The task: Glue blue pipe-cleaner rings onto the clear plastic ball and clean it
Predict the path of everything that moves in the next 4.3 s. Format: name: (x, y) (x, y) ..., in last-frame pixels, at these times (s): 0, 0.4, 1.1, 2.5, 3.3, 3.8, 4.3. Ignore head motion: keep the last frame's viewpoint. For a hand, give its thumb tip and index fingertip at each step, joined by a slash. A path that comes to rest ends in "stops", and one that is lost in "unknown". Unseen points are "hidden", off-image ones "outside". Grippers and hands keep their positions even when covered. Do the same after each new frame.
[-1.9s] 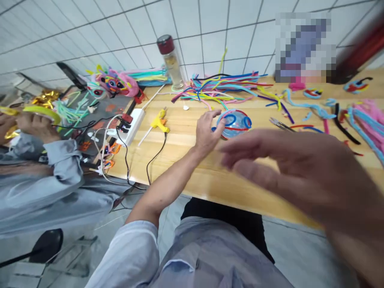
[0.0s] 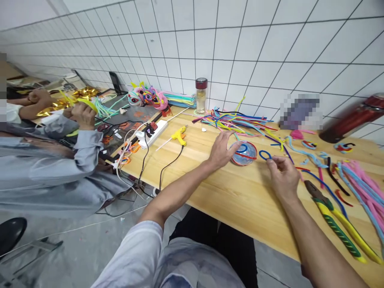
blue pipe-cleaner ring: (265, 155) (250, 165) (224, 180) hidden (224, 175) stops
yellow hot glue gun: (179, 134) hidden hidden (248, 161) (261, 175) (263, 184) (268, 187)
left hand: (240, 142)/(236, 132) (185, 131)/(187, 131) unknown
right hand: (268, 160)/(270, 160) (254, 167)/(254, 165) (234, 176)/(233, 175) (240, 173)/(240, 170) (253, 182)/(248, 181) (257, 190)/(252, 189) (261, 193)/(258, 193)

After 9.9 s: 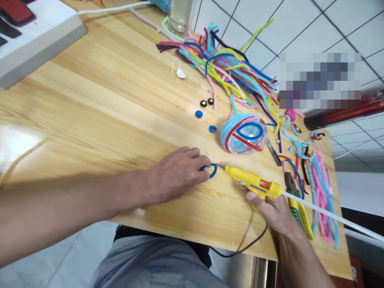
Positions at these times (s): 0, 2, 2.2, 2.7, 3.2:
yellow hot glue gun: (253, 182) (257, 183) (252, 193) (246, 190) (244, 190)
left hand: (200, 174)/(202, 176) (200, 172)/(206, 169) (197, 167)/(205, 166) (199, 169)/(205, 167) (200, 167)/(203, 171)
right hand: (245, 190)/(240, 192) (249, 191)/(243, 191) (244, 203)/(241, 209) (239, 199)/(240, 206) (237, 201)/(237, 207)

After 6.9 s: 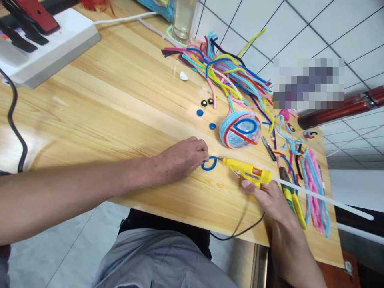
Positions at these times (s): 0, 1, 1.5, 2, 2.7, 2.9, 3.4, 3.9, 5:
yellow hot glue gun: (247, 172) (247, 172) (249, 171) (248, 172) (250, 172) (247, 171) (255, 173) (270, 174) (154, 123)
right hand: (242, 179)/(244, 190) (242, 179)/(245, 190) (242, 180)/(246, 191) (242, 180)/(244, 188) (244, 179)/(245, 187) (241, 180)/(245, 190) (247, 182)/(247, 188) (263, 188)/(255, 191) (165, 143)/(166, 125)

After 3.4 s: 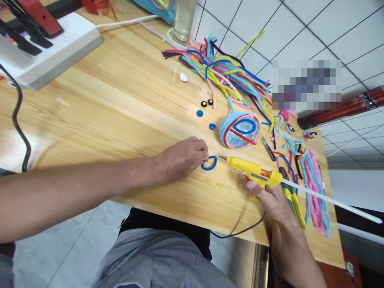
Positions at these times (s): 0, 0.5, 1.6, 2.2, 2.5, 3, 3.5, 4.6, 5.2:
blue pipe-cleaner ring: (209, 163) (209, 162) hidden (297, 236) (343, 200) (280, 143) (261, 139) (253, 138) (252, 135)
yellow hot glue gun: (254, 173) (273, 176) (150, 128) (153, 123) stops
right hand: (247, 181)/(246, 187) (262, 187)/(254, 190) (166, 143)/(167, 125) (299, 219)/(302, 239) (351, 208)/(352, 208) (291, 143)/(284, 140) (269, 137)/(265, 135) (260, 136)/(256, 134) (265, 132)/(261, 128)

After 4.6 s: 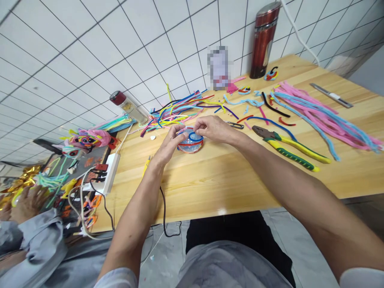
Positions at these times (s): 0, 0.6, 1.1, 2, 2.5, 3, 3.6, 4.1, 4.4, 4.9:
clear plastic ball wrapped in pipe cleaners: (190, 140) (188, 140) (183, 141) (162, 151) (162, 154) (164, 153) (166, 154) stops
blue pipe-cleaner ring: (196, 137) (192, 136) (186, 136) (166, 156) (168, 162) (171, 161) stops
right hand: (198, 132)/(194, 133) (195, 129)/(196, 126) (190, 136)/(191, 132) (173, 153)/(170, 136) (175, 157)/(168, 139) (178, 155)/(171, 138) (178, 156)/(173, 138) (177, 153)/(173, 139) stops

